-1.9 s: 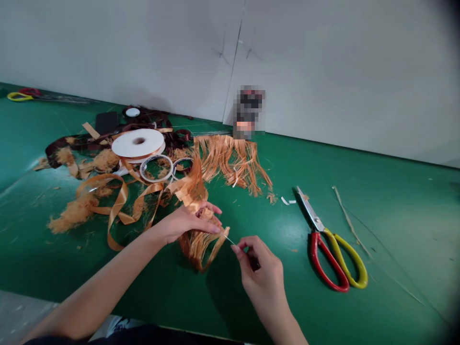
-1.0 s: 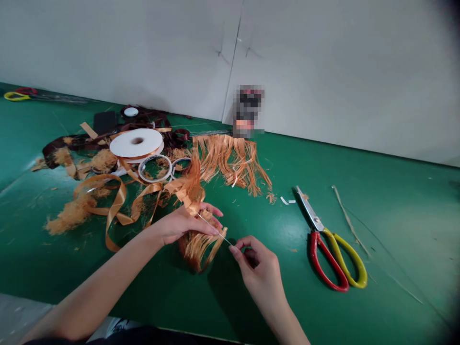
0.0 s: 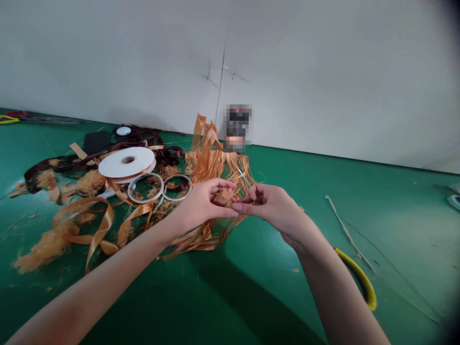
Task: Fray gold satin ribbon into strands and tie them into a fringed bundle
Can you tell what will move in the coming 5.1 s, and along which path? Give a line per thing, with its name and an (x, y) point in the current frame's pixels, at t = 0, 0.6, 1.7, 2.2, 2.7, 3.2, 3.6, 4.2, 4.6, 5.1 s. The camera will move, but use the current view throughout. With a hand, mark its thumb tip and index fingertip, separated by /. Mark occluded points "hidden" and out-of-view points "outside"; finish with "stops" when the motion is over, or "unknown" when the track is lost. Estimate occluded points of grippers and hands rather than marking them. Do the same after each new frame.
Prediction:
frayed gold ribbon bundle: (218, 199) (224, 199) (227, 202) (228, 204) (229, 206) (229, 207) (230, 205) (230, 196) (231, 204) (229, 206)
thin white wire stem: (246, 183) hidden hidden (251, 192) (251, 194) (263, 207) (272, 218) (264, 203) (262, 184) (262, 189)
left hand: (239, 215)/(234, 189) (242, 217)/(234, 185) (244, 221)/(238, 191) (241, 227)/(240, 195) (240, 231)/(242, 197) (241, 231)/(244, 197) (244, 229)/(246, 192) (231, 217)/(245, 212) (240, 215)/(241, 198) (243, 221)/(240, 198)
right hand: (232, 207)/(256, 203) (236, 206)/(254, 201) (242, 215)/(257, 201) (241, 220)/(255, 208) (240, 225)/(256, 209) (239, 224)/(250, 206) (239, 222)/(246, 205) (241, 217)/(255, 194) (242, 204)/(259, 192) (241, 211)/(258, 196)

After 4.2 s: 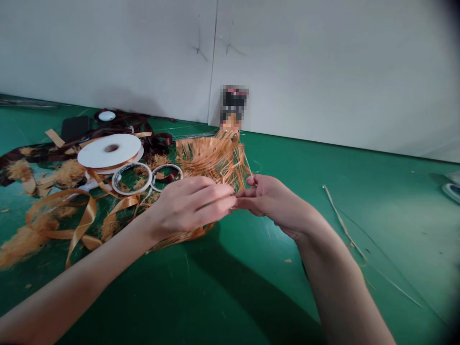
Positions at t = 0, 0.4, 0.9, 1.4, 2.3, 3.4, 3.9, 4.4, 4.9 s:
frayed gold ribbon bundle: (219, 187) (221, 196) (218, 198) (219, 196) (209, 196) (213, 201) stops
thin white wire stem: (257, 195) (256, 173) (255, 179) (254, 177) hidden (236, 200) (236, 200) (238, 201) (238, 204)
left hand: (220, 210)/(235, 204) (230, 207)/(231, 189) (233, 215)/(232, 189) (233, 201)/(228, 198) (222, 197)/(227, 195) (219, 205)/(230, 191) (217, 203)/(230, 189) (215, 203)/(230, 189) (213, 201)/(228, 189)
right hand: (231, 210)/(247, 185) (233, 196)/(252, 182) (231, 203)/(251, 187) (233, 203)/(253, 187) (232, 189)/(242, 189) (248, 186)/(244, 202) (245, 203)/(235, 203) (251, 207)/(241, 206) (251, 210)/(240, 210)

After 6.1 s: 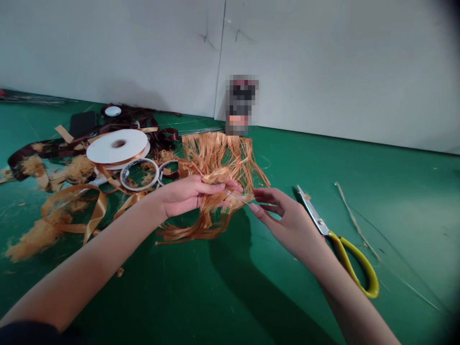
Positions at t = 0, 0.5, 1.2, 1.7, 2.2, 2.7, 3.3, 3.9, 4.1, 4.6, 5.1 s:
thin white wire stem: (245, 201) hidden hidden (264, 216) hidden hidden hidden (253, 211) (253, 211) (261, 218) (262, 223)
left hand: (226, 188)/(237, 186) (222, 179)/(234, 176) (222, 178)/(224, 178) (226, 181)/(225, 179) (228, 180)/(226, 180) (224, 173)/(222, 174) (229, 182)/(222, 178) (231, 187)/(223, 180) (231, 188)/(223, 180) (229, 187)/(220, 180) (239, 186)/(231, 185)
right hand: (250, 204)/(251, 195) (240, 186)/(241, 186) (246, 192)/(240, 196) (237, 190)/(241, 189) (238, 187)/(231, 192) (235, 187)/(224, 178) (235, 188)/(226, 187) (234, 196)/(238, 182) (232, 199)/(235, 188) (242, 193)/(240, 191) (236, 204)/(235, 190)

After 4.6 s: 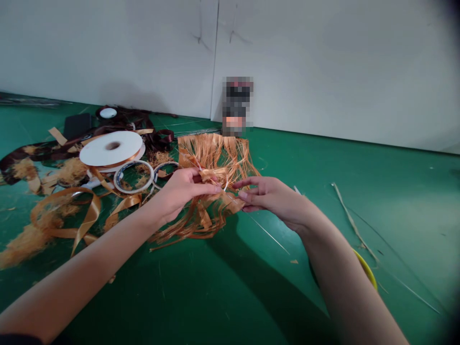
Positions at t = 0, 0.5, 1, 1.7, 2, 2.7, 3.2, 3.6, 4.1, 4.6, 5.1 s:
frayed gold ribbon bundle: (211, 205) (211, 207) (211, 209) (209, 209) (209, 209) (212, 213) (220, 213) (220, 214) (219, 216) (203, 208) (209, 213)
left hand: (223, 189)/(214, 182) (232, 189)/(225, 188) (229, 197)/(220, 192) (229, 196)/(223, 189) (229, 194)/(226, 186) (219, 192)/(217, 202) (209, 198)/(232, 185) (206, 196)/(235, 189) (216, 197)/(224, 206) (214, 162)/(224, 161) (218, 186)/(211, 186)
right hand: (237, 195)/(234, 193) (230, 207)/(229, 192) (227, 199)/(230, 202) (229, 206)/(228, 198) (233, 200)/(230, 195) (238, 202)/(234, 202) (243, 205)/(239, 202) (245, 206)/(241, 203) (236, 201)/(235, 201) (237, 216)/(228, 219) (241, 210)/(238, 213)

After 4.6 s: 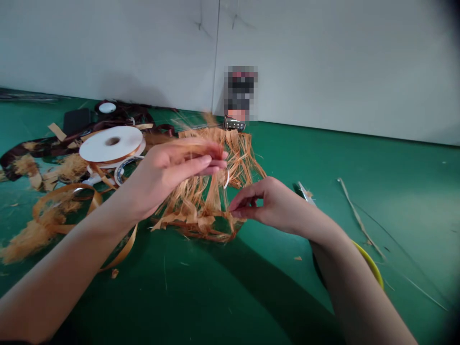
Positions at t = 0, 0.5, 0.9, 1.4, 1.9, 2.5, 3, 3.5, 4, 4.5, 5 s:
frayed gold ribbon bundle: (203, 205) (209, 211) (219, 210) (214, 200) (214, 215) (209, 204) (213, 210) (215, 213) (215, 213) (216, 214) (217, 219)
left hand: (214, 158)/(224, 156) (219, 183)/(212, 183) (228, 221)/(222, 202) (201, 257)/(203, 267) (216, 202)/(223, 199) (196, 329)/(191, 300) (212, 195)/(222, 162) (188, 216)/(233, 185) (216, 192)/(225, 190) (223, 192)/(235, 190) (230, 206)/(239, 188)
right hand: (238, 214)/(229, 217) (242, 207)/(239, 210) (246, 205)/(242, 207) (245, 194)/(243, 195) (249, 198)/(239, 197) (246, 192)/(241, 194) (249, 193)/(241, 193) (249, 188)/(245, 188) (246, 196)/(240, 197) (236, 189)/(239, 207) (237, 201)/(232, 210)

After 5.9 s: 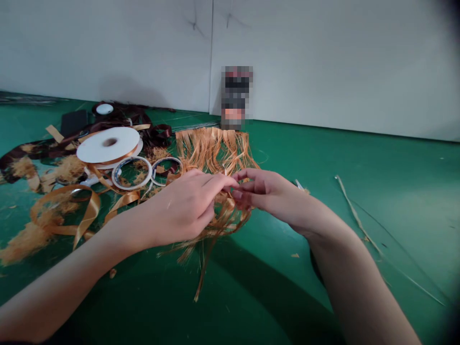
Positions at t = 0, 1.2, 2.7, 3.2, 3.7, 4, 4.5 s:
frayed gold ribbon bundle: (218, 215) (213, 219) (207, 234) (211, 199) (213, 201) (216, 205) (218, 203)
left hand: (211, 199)/(236, 188) (210, 197)/(229, 202) (202, 200)/(215, 216) (237, 213)/(227, 215) (229, 217)/(222, 230) (219, 214)/(217, 218) (211, 218)/(219, 188)
right hand: (233, 195)/(231, 189) (232, 202)/(230, 187) (231, 206)/(234, 202) (238, 196)/(242, 194) (239, 196)/(240, 196) (237, 197)/(238, 198) (244, 192)/(243, 193)

